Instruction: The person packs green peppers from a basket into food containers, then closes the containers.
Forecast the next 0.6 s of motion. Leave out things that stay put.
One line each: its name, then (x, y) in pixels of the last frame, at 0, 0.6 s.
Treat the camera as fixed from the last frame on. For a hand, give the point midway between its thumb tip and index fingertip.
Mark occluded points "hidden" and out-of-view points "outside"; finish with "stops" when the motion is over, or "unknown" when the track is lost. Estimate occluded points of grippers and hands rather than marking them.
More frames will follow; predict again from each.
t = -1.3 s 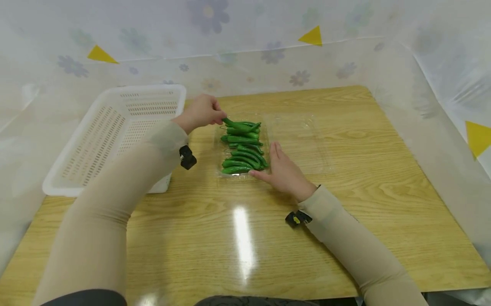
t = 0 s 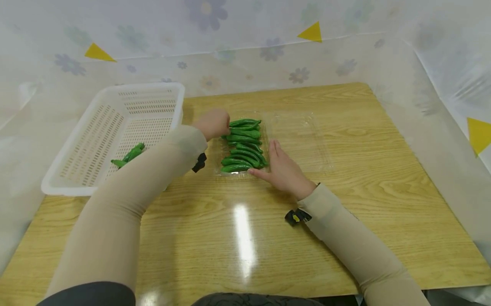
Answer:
left hand: (229, 133) (218, 119)

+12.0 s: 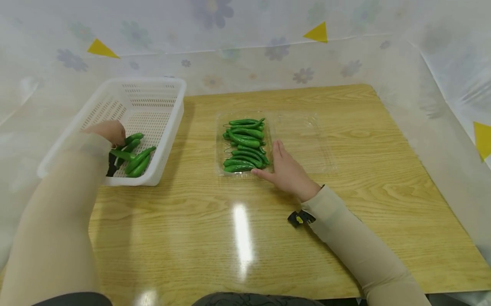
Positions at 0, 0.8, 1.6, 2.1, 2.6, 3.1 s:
thick curved green pepper: hidden (125, 120) (123, 107) (126, 102) (128, 100) (125, 92)
thin curved dark green pepper: hidden (130, 133) (135, 124) (139, 121) (141, 119) (139, 114)

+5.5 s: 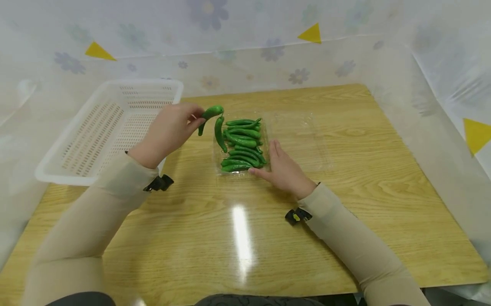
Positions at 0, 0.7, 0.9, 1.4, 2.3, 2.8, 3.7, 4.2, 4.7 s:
thick curved green pepper: hidden (224, 120) (230, 124) (235, 127) (249, 133) stops
thin curved dark green pepper: hidden (227, 141) (230, 143) (234, 143) (241, 147) (245, 149) stops

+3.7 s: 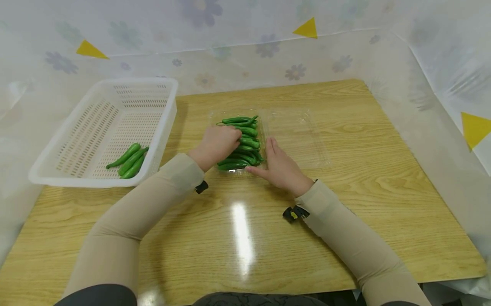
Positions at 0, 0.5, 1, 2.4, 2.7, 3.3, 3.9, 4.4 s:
left hand: (240, 144) (240, 145) (239, 145) (203, 139) (183, 136) (162, 134) (151, 137) (141, 137)

